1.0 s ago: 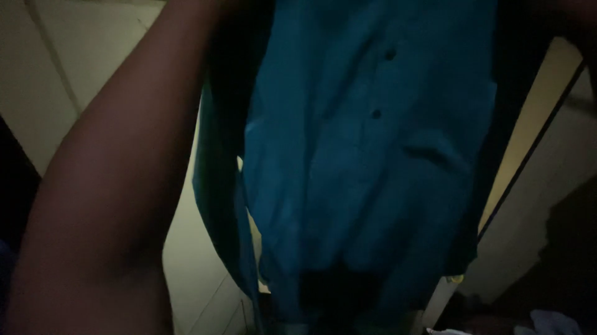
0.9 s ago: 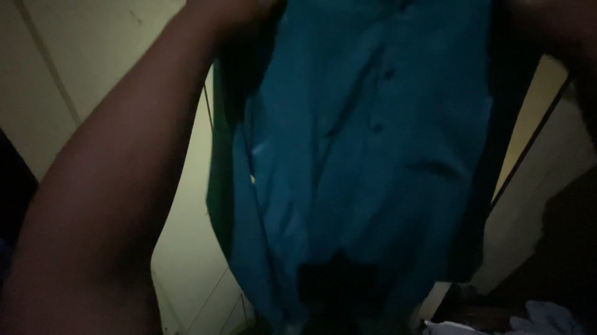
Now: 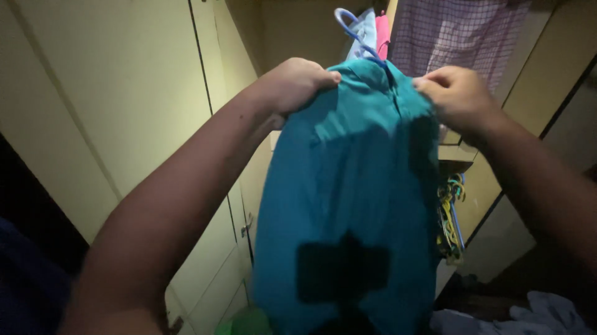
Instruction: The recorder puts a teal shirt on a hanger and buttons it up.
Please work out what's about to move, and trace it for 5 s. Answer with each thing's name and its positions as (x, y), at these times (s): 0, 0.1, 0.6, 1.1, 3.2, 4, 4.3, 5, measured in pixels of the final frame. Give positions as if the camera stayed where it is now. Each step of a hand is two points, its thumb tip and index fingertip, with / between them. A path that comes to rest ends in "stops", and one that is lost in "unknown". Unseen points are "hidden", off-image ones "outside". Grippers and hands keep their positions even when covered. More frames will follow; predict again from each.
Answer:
teal button shirt: (347, 191) (360, 190) (375, 221) (422, 202) (356, 162) (353, 189) (354, 193) (356, 215)
blue plastic hanger: (373, 54) (367, 53) (404, 67) (439, 80) hidden (351, 85) (352, 88) (345, 116)
left hand: (339, 73)/(340, 88) (348, 71)/(354, 85) (391, 105)/(395, 116) (394, 126)/(398, 116) (261, 80)/(253, 76) (258, 125)/(255, 127) (255, 122)/(257, 125) (257, 131)/(257, 133)
right hand: (421, 82)/(420, 86) (392, 85)/(386, 102) (394, 109)/(389, 128) (472, 136)/(469, 148) unknown

